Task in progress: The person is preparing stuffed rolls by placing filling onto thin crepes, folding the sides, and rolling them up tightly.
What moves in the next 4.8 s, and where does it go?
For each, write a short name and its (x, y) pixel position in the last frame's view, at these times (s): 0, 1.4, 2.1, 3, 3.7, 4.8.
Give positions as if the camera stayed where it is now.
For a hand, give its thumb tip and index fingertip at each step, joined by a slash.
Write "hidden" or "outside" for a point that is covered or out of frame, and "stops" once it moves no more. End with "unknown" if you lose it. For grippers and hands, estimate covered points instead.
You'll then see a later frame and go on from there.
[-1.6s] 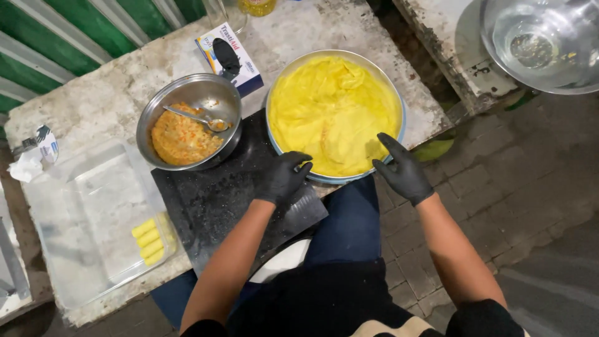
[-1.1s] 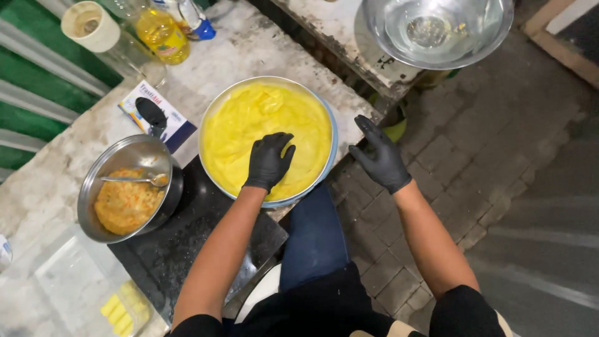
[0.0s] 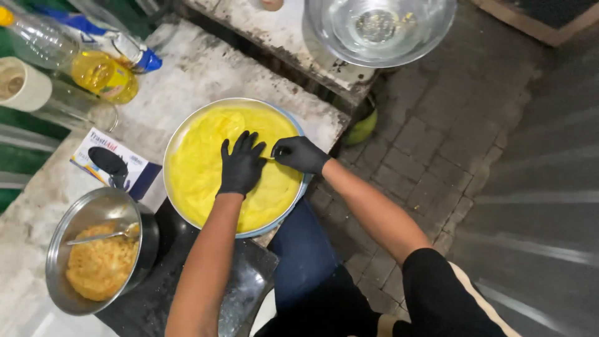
thin yellow crepe: (260, 183) (191, 306) (195, 322) (200, 311) stops
left hand: (263, 161)/(263, 144) (153, 329)/(151, 320) (166, 302)/(165, 298) (182, 329)/(172, 323) outside outside
right hand: (278, 158)/(274, 154) (193, 301)/(191, 290) (183, 318)/(184, 309) (205, 298)/(205, 284) outside (138, 302)/(118, 287)

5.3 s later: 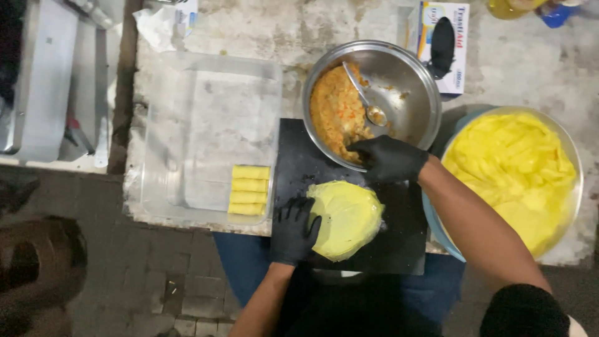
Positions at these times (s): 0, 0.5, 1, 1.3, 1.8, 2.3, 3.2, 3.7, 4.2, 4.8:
portion of orange vegetable filling: (354, 150) (357, 160) (356, 166) (356, 167) (370, 158) (348, 246) (337, 250) (333, 250) (339, 251) (340, 255)
left hand: (320, 219)/(314, 201) (319, 218)/(313, 201) (318, 219)/(312, 201) (318, 220)/(312, 203) (318, 221)/(312, 205) (314, 231)/(313, 221) (336, 253)/(334, 245) (340, 255)/(338, 238) (337, 258)/(338, 241) (330, 251)/(333, 238)
right hand: (360, 178)/(350, 150) (350, 184)/(351, 157) (352, 184)/(350, 161) (355, 181)/(352, 160) (381, 156)/(377, 144) (350, 248)/(347, 231) (339, 262)/(340, 243) (339, 256)/(338, 249) (340, 263)/(343, 255) (350, 265)/(350, 255)

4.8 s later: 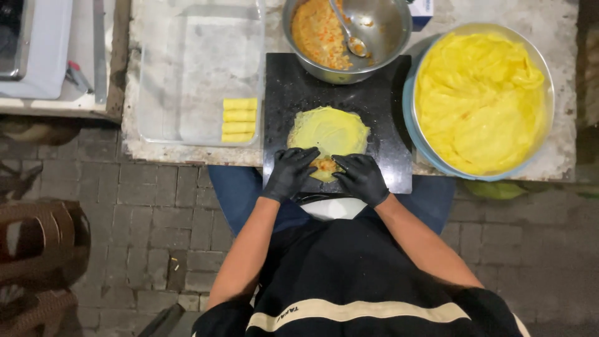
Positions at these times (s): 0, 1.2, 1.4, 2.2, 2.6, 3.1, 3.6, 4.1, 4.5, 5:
left hand: (317, 168)/(319, 153) (315, 172)/(313, 158) (313, 171)/(313, 164) (323, 173)/(323, 159) (322, 168)/(322, 162) (328, 169)/(327, 161) (336, 172)/(336, 157) (319, 172)/(317, 156) (311, 170)/(310, 158) (320, 183)/(318, 172)
right hand: (335, 171)/(334, 159) (341, 171)/(340, 162) (336, 170)/(337, 162) (324, 170)/(324, 161) (322, 170)/(324, 163) (335, 168)/(335, 163) (337, 170)/(342, 163) (331, 171)/(333, 157) (342, 169)/(343, 161) (332, 183)/(336, 172)

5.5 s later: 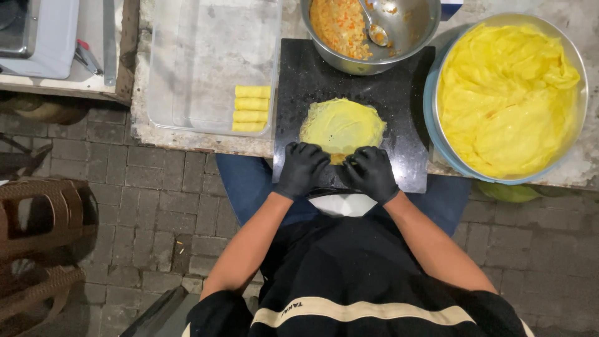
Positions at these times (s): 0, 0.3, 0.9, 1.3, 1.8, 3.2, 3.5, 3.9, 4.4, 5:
thin yellow crepe: (343, 130) (342, 129) (343, 128) (342, 129) (342, 131) (337, 131) (338, 134) (340, 131) (337, 131) (326, 134)
left hand: (331, 163)/(328, 158) (329, 148)/(326, 145) (327, 153)/(328, 143) (333, 167)/(333, 152) (308, 160)/(305, 156) (339, 133)/(343, 125) (336, 125)/(340, 117) (326, 120)/(330, 112) (317, 130)/(319, 120) (308, 161)/(310, 154)
right hand: (345, 164)/(350, 160) (347, 151)/(350, 149) (337, 165)/(334, 155) (341, 167)/(340, 154) (364, 164)/(368, 163) (341, 180)/(334, 168) (347, 178)/(344, 163) (347, 184)/(342, 171) (333, 177)/(333, 166) (332, 171)/(334, 151)

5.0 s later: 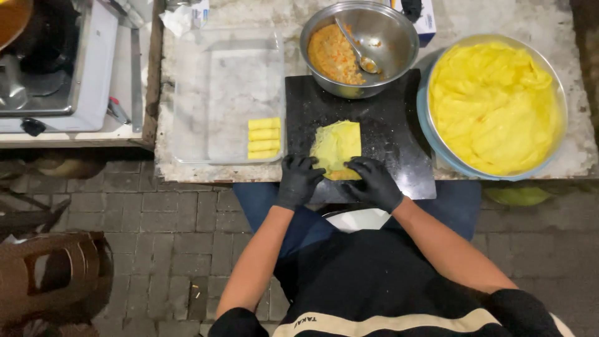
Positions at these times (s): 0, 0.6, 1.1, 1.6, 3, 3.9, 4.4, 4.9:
thin yellow crepe: (337, 150) (340, 148) (346, 151) (339, 155) (341, 162) (343, 165) (345, 164) (347, 158)
left hand: (322, 178)/(323, 172) (331, 172)/(333, 171) (335, 176)/(334, 172) (328, 178)/(328, 176) (327, 180)/(326, 177) (326, 165)/(317, 163) (325, 155)/(322, 159) (334, 158)/(332, 158)
right hand: (346, 184)/(346, 165) (345, 187)/(342, 173) (333, 153)/(326, 142) (333, 152)/(329, 144) (325, 155)/(326, 152) (323, 154)/(327, 150) (326, 151)/(324, 146) (332, 139)/(331, 135)

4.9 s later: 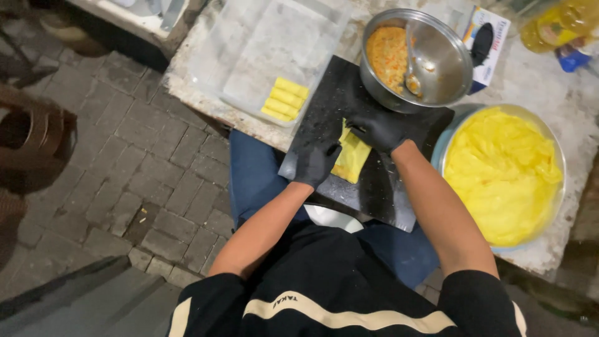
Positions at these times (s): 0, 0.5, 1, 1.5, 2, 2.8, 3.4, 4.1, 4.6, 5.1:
thin yellow crepe: (352, 154) (355, 149) (354, 148) (351, 148) (351, 150) (356, 147) (358, 145) (361, 138) stops
left hand: (340, 147)/(338, 147) (346, 161)/(346, 158) (349, 177)/(348, 165) (350, 188)/(351, 165) (349, 199)/(356, 186) (338, 172)/(344, 166) (347, 153)/(345, 138) (350, 151)/(353, 144) (348, 158)/(359, 145) (351, 154)/(356, 140)
right hand: (347, 129)/(348, 125) (361, 142)/(364, 141) (369, 148)/(364, 135) (348, 151)/(350, 126) (352, 150)/(353, 125) (343, 179)/(349, 165) (353, 167)/(365, 157) (356, 165)/(364, 155) (365, 148)/(367, 146) (361, 149)/(367, 136)

